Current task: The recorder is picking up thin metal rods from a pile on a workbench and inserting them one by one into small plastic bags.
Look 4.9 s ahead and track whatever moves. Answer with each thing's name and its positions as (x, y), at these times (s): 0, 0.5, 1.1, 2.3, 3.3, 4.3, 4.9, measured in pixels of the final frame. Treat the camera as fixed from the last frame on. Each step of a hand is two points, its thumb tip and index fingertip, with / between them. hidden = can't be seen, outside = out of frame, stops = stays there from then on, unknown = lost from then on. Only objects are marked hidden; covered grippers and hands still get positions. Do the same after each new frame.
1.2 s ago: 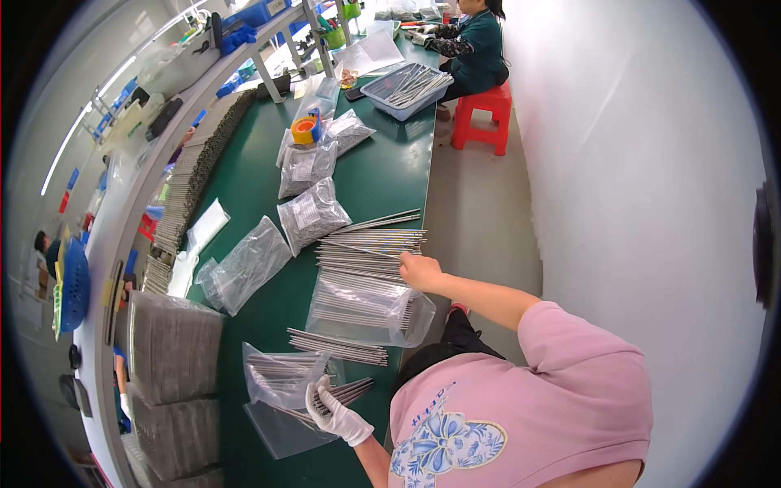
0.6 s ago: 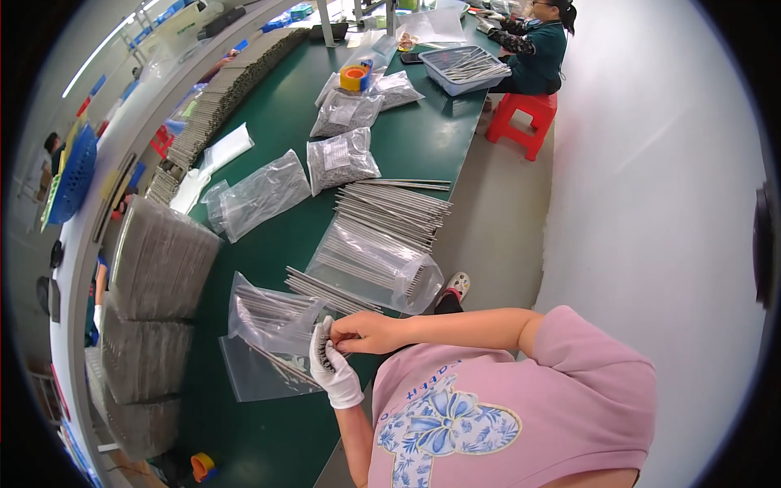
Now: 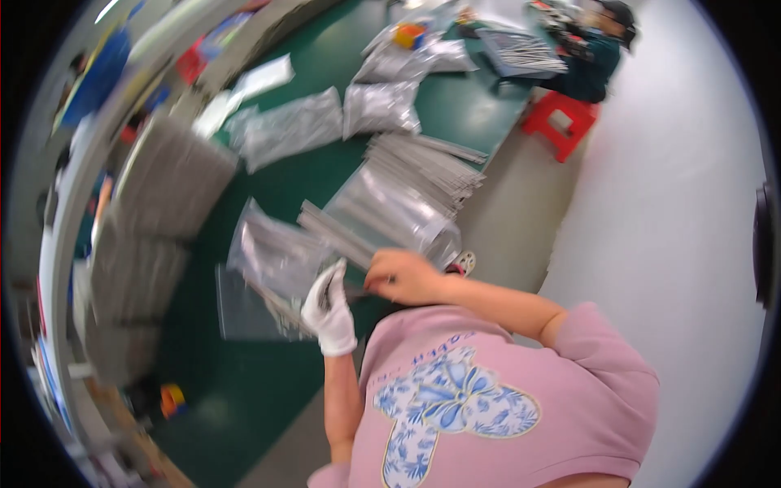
bundle of thin metal rods: (332, 294) (352, 293) (355, 291) (359, 295) (363, 291) (358, 293) (349, 300)
left hand: (340, 276)/(338, 268) (363, 280)/(355, 269) (366, 276)/(356, 266) (369, 281)/(362, 271) (373, 279)/(366, 268) (369, 279)/(362, 268) (362, 281)/(356, 270)
right hand: (374, 286)/(369, 283) (358, 270)/(355, 265) (357, 271)/(352, 268) (363, 279)/(360, 277) (364, 272)/(361, 270) (363, 268)/(358, 267) (383, 246)/(381, 241)

